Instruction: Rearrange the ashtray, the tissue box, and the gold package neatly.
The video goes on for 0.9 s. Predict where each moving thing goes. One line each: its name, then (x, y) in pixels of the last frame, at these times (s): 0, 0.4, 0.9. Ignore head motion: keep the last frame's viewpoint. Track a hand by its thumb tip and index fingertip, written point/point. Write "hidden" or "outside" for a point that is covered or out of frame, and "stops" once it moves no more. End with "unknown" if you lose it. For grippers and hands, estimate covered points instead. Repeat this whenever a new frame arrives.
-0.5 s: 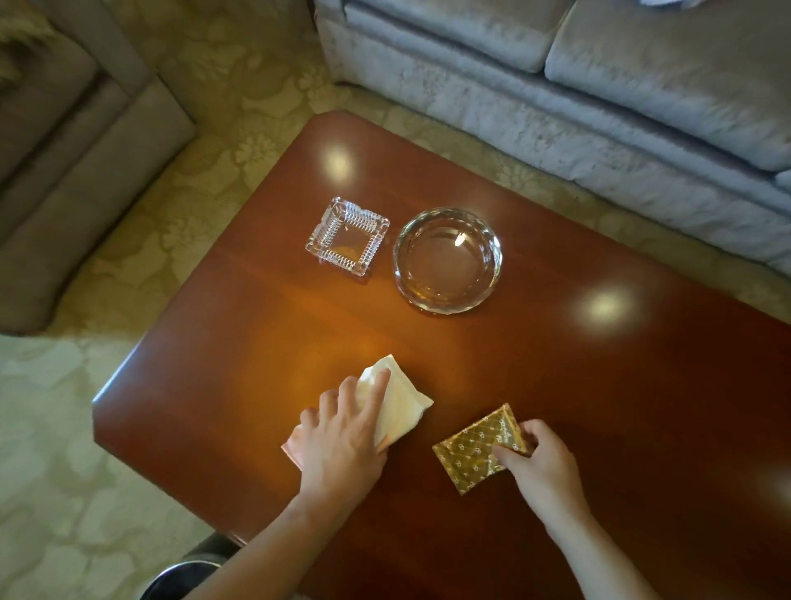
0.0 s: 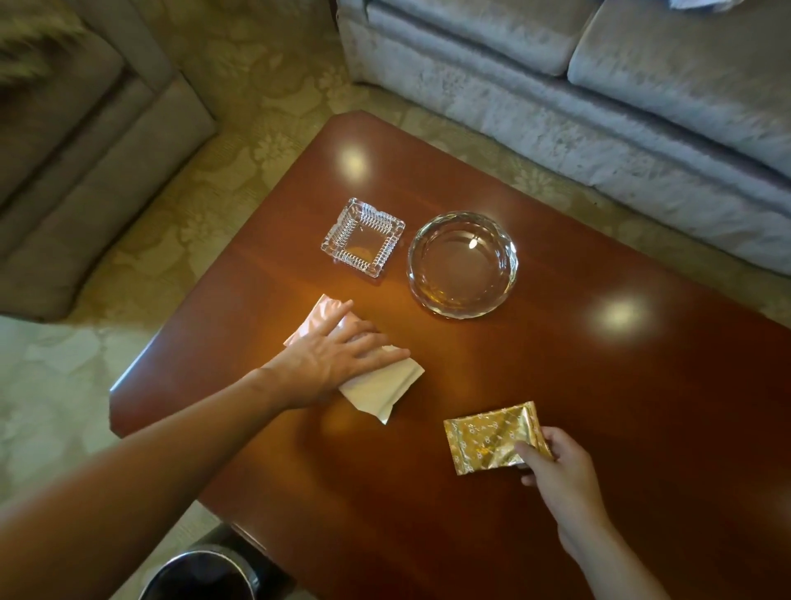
pink and white tissue pack: (353, 358) (334, 333) (311, 320)
gold patterned package: (496, 438) (477, 416) (357, 336)
left hand: (340, 388)/(407, 344) (326, 365)/(387, 315) (326, 340)/(332, 327)
right hand: (519, 443)/(517, 434) (506, 420)/(498, 409) (384, 323)/(378, 310)

